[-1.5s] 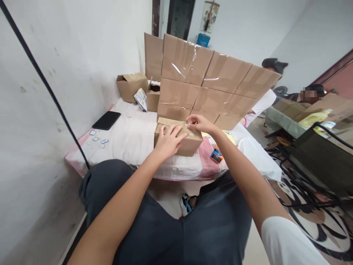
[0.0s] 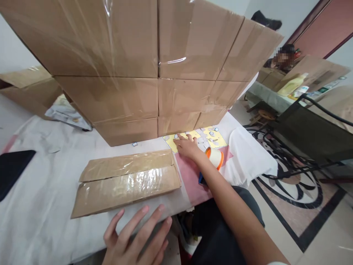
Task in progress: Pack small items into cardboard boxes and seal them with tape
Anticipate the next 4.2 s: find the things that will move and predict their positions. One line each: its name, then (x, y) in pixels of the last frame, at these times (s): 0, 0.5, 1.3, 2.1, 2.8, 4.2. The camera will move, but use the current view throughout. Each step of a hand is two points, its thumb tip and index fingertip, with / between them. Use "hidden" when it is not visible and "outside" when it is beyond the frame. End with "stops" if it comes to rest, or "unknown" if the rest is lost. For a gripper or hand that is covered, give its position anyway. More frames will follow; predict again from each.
small taped cardboard box: (128, 182) (128, 182) (128, 182) (128, 182) (129, 176) (114, 178)
small metal blade: hidden hidden (179, 137) (179, 165) (172, 174) hidden
left hand: (166, 236)/(171, 222) (161, 231)/(168, 217) (153, 232)/(159, 217) (151, 217)/(156, 216) (119, 201)/(112, 181) (147, 194)/(137, 198)
right hand: (179, 144)/(174, 143) (177, 142)/(174, 143) (181, 137)/(176, 135) (181, 166)/(179, 163) (177, 183)/(171, 179) (150, 188)/(154, 177)

